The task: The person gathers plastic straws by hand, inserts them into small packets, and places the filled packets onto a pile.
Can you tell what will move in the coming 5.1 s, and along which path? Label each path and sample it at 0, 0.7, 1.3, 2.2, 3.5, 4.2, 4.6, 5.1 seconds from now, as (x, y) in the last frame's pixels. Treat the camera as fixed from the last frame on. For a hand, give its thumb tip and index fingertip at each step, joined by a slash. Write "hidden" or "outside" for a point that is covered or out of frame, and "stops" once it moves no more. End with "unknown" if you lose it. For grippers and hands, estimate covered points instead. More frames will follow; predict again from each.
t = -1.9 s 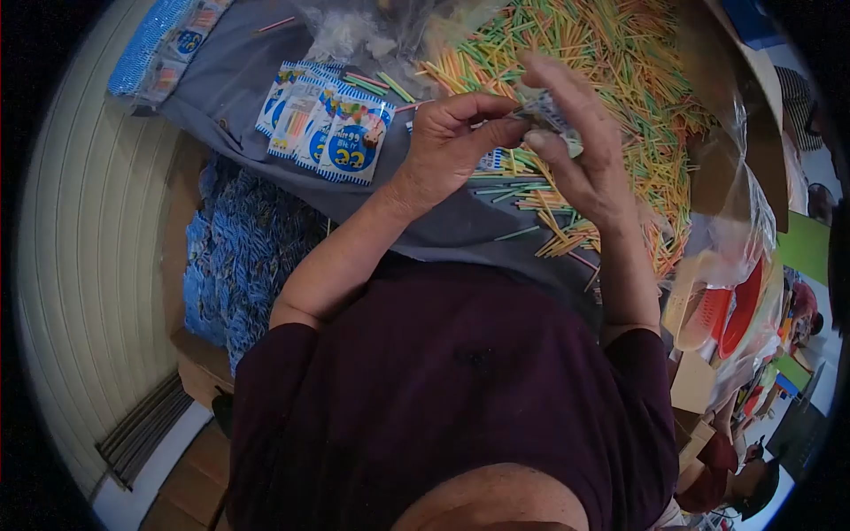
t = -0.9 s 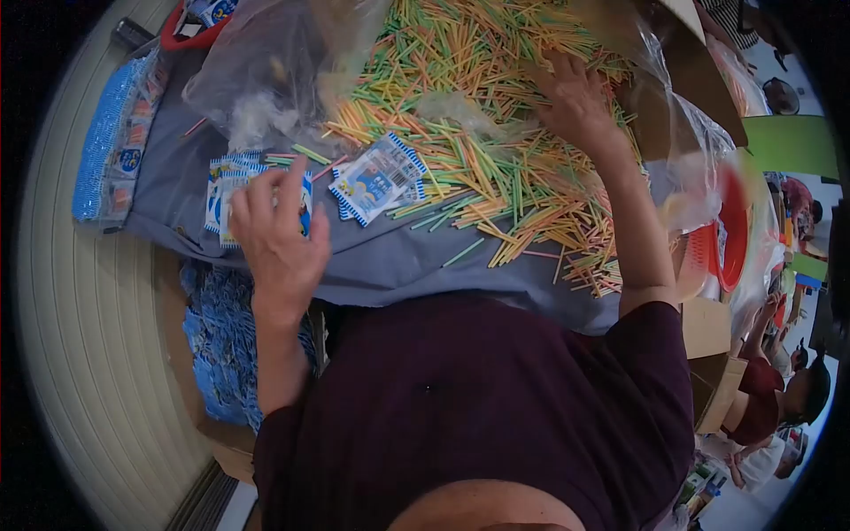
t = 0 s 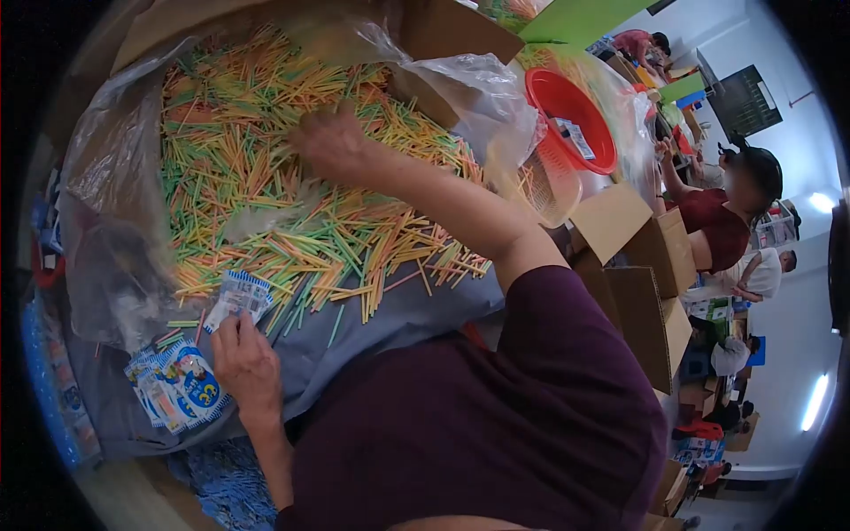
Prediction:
blue and white packet: (242, 300) (236, 305) (236, 310) (240, 309) (244, 310) (264, 229) (247, 228) (241, 210)
bunch of colored plastic straws: hidden hidden hidden (351, 115) (307, 120) (276, 169) (249, 194) hidden
left hand: (249, 331)/(245, 310) (255, 332)/(243, 317) (250, 336)/(242, 324) (243, 336)/(241, 327) (238, 333)/(231, 327) (263, 263)/(257, 253) (258, 251)/(251, 242) (241, 237)/(235, 223)
right hand: (310, 153)/(306, 139) (341, 158)/(315, 121) (317, 144)/(306, 119) (335, 135)/(338, 115) (268, 144)/(268, 147) (237, 181)/(218, 209) (214, 230)/(201, 226) (224, 194)/(207, 200)

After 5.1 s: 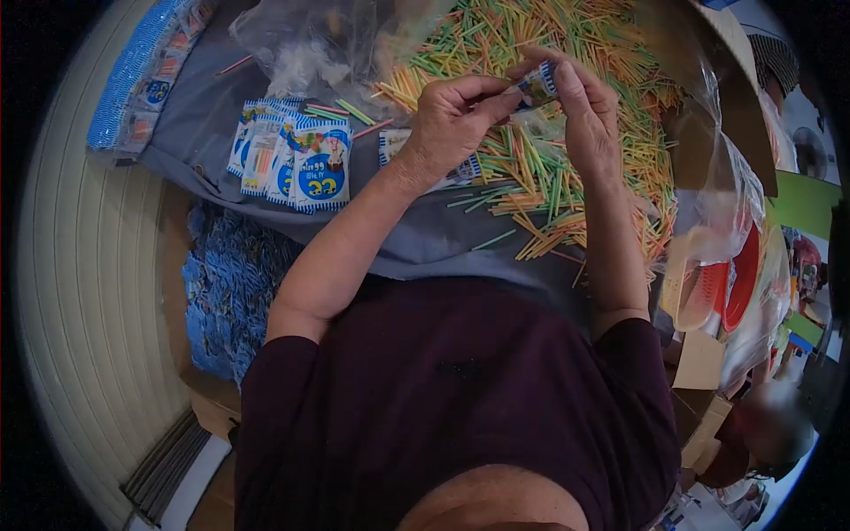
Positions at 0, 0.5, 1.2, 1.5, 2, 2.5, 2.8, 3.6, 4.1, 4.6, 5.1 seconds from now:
blue and white packet: (535, 86) (433, 141) (328, 165) stops
blue and white packet: (432, 157) (432, 157) (437, 150) (438, 151) (449, 160) (441, 161) (447, 156) (529, 121) (537, 120) (538, 115) (549, 97)
bunch of colored plastic straws: hidden hidden hidden hidden (628, 67) (616, 79) (641, 111) (604, 101) (613, 109) (597, 105) hidden
left hand: (515, 104)/(515, 89) (418, 157)/(411, 136) (434, 195)/(438, 170) (431, 186)/(434, 177) (438, 179)/(439, 172) (419, 179)/(425, 171) (434, 169)/(434, 158) (510, 139)/(508, 127) (518, 142)/(514, 129) (516, 135)/(514, 123) (529, 116)/(529, 102)
right hand: (557, 65)/(523, 50) (630, 63)/(605, 50) (573, 84)/(595, 70) (571, 75)/(587, 65) (610, 63)/(619, 56) (608, 66)/(581, 66) (668, 84)/(618, 66) (613, 67)/(524, 77) (625, 78)/(528, 86) (576, 79)/(516, 76) (610, 67)/(568, 36)

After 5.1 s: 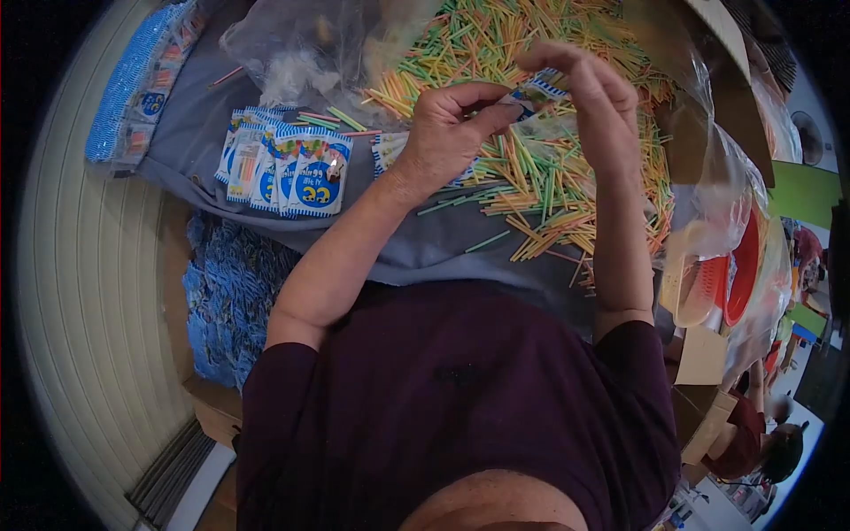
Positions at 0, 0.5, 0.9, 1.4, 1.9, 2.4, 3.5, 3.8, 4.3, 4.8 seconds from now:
blue and white packet: (535, 96) (481, 111) (433, 150) (421, 160) (418, 165) (403, 167) (325, 175) stops
left hand: (517, 116)/(517, 102) (483, 138)/(483, 107) (433, 169)/(434, 127) (418, 185)/(414, 159) (415, 195)/(413, 171) (400, 198)/(393, 169) (329, 182)/(316, 163) (322, 180)/(309, 151) (318, 176)/(306, 134) (394, 169)/(380, 136)
right hand: (595, 63)/(552, 33) (509, 131)/(504, 94) (466, 169)/(453, 148) (460, 179)/(459, 152) (446, 187)/(444, 171) (437, 186)/(427, 172) (443, 168)/(440, 156) (538, 125)/(535, 113) (514, 68)/(510, 56) (505, 65)/(505, 62)

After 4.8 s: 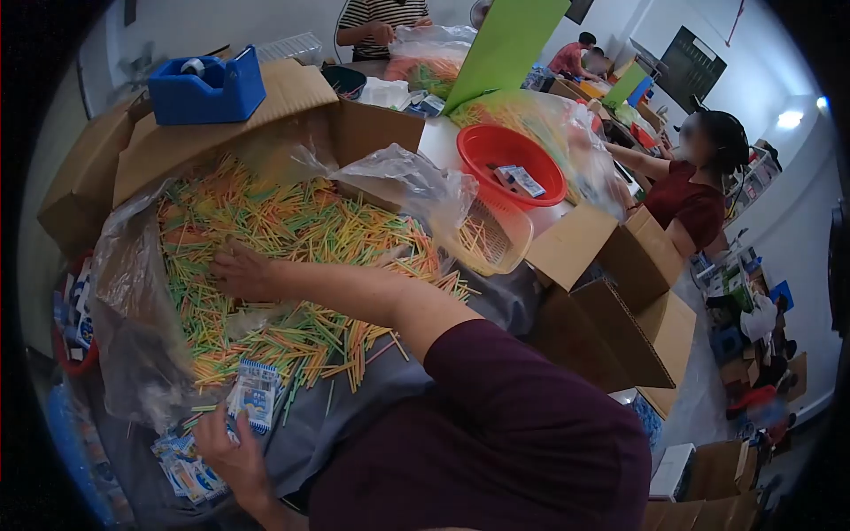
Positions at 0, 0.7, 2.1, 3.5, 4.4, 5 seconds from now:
bunch of colored plastic straws: hidden (270, 216) (295, 229) (264, 261) (275, 243) (267, 261)
left hand: (238, 416)/(216, 407) (282, 410)/(264, 389) (263, 399)/(258, 394) (273, 400)/(256, 388) (262, 401)/(259, 399) (259, 407)/(257, 408)
right hand: (236, 290)/(235, 288) (286, 238)/(281, 226) (283, 252)/(292, 251) (242, 280)/(243, 274) (265, 282)/(253, 268) (258, 263)/(244, 271)

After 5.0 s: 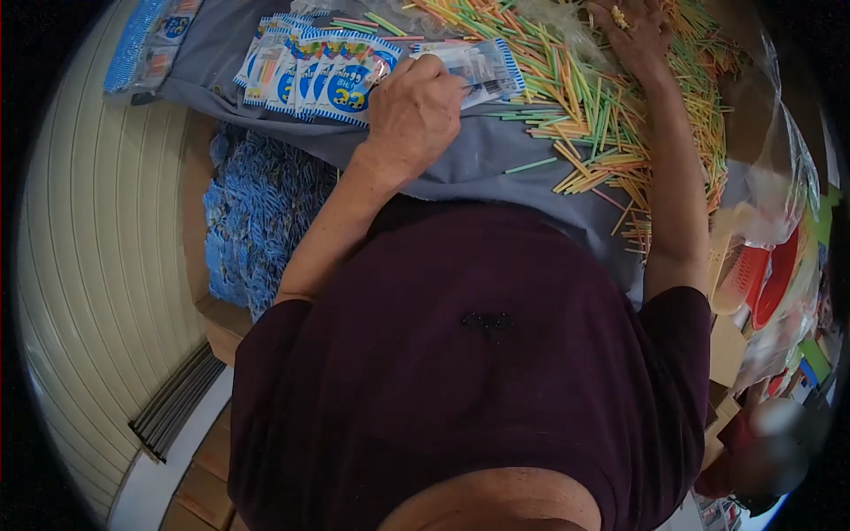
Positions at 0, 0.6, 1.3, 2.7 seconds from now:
blue and white packet: (471, 72) (560, 23) (608, 16) (351, 70)
bunch of colored plastic straws: (620, 17) (653, 7) hidden hidden
left hand: (459, 86)/(455, 85) (531, 42)/(522, 31) (573, 37)/(581, 16) (387, 74)/(379, 41)
right hand: (617, 9)/outside outside outside (641, 38)/(670, 25)

